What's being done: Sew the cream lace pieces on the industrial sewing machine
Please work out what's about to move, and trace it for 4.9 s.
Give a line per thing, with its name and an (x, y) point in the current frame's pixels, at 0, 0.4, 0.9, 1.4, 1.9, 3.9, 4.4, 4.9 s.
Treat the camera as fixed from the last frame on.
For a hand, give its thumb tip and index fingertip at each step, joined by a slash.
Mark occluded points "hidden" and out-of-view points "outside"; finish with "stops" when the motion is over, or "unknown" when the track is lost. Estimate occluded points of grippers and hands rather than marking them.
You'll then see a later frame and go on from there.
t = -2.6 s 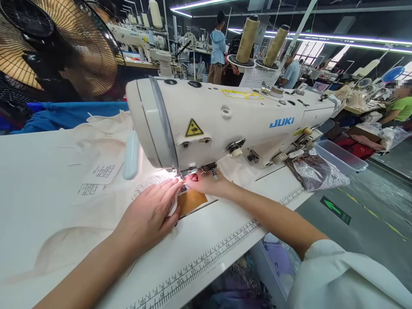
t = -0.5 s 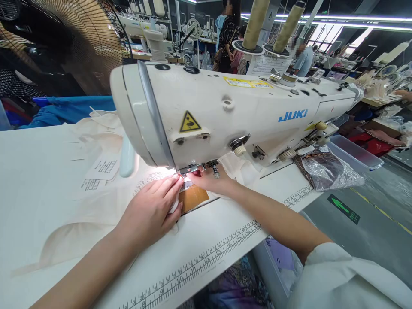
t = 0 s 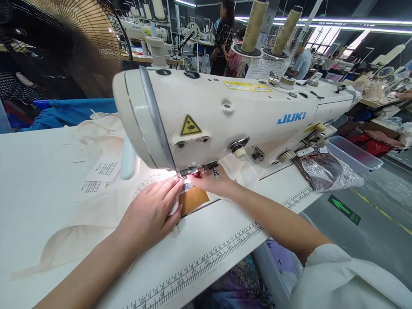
cream lace bra piece: (164, 177) (164, 177) (164, 176) (164, 176) (163, 177) (102, 163) stops
right hand: (190, 175)/(197, 180) (190, 175)/(197, 180) (190, 176)/(195, 181) (191, 176)/(198, 180) (192, 176)/(197, 180) (195, 235)/(185, 227) (188, 288)/(183, 271) (204, 224)/(217, 216)

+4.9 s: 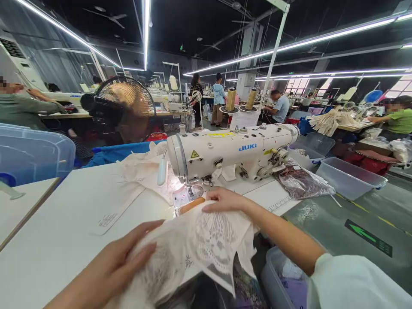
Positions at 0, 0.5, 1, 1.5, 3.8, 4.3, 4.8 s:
cream lace bra piece: (190, 240) (188, 201) (182, 190) (179, 189) hidden hidden (190, 190)
small brown ribbon bow: hidden hidden hidden hidden hidden (292, 171) (229, 201)
left hand: (157, 231)/(170, 218) (179, 207)/(178, 204) (178, 204)/(188, 198) (178, 204)/(188, 195) unknown
right hand: (203, 214)/(212, 210) (198, 203)/(198, 200) (204, 190)/(201, 194) (203, 189)/(200, 193) (291, 171)/(290, 172) (296, 175)/(293, 176) (233, 202)/(234, 205)

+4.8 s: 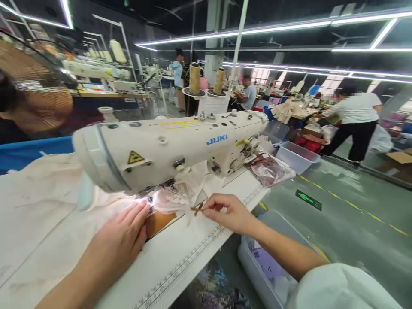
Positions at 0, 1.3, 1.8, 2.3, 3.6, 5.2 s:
cream lace bra piece: (145, 202) (126, 205) stops
small brown ribbon bow: (197, 209) (149, 203) stops
left hand: (142, 229)/(153, 210) (135, 227)/(145, 205) stops
right hand: (202, 211)/(203, 213) (156, 199)/(150, 200) (156, 199)/(154, 202) stops

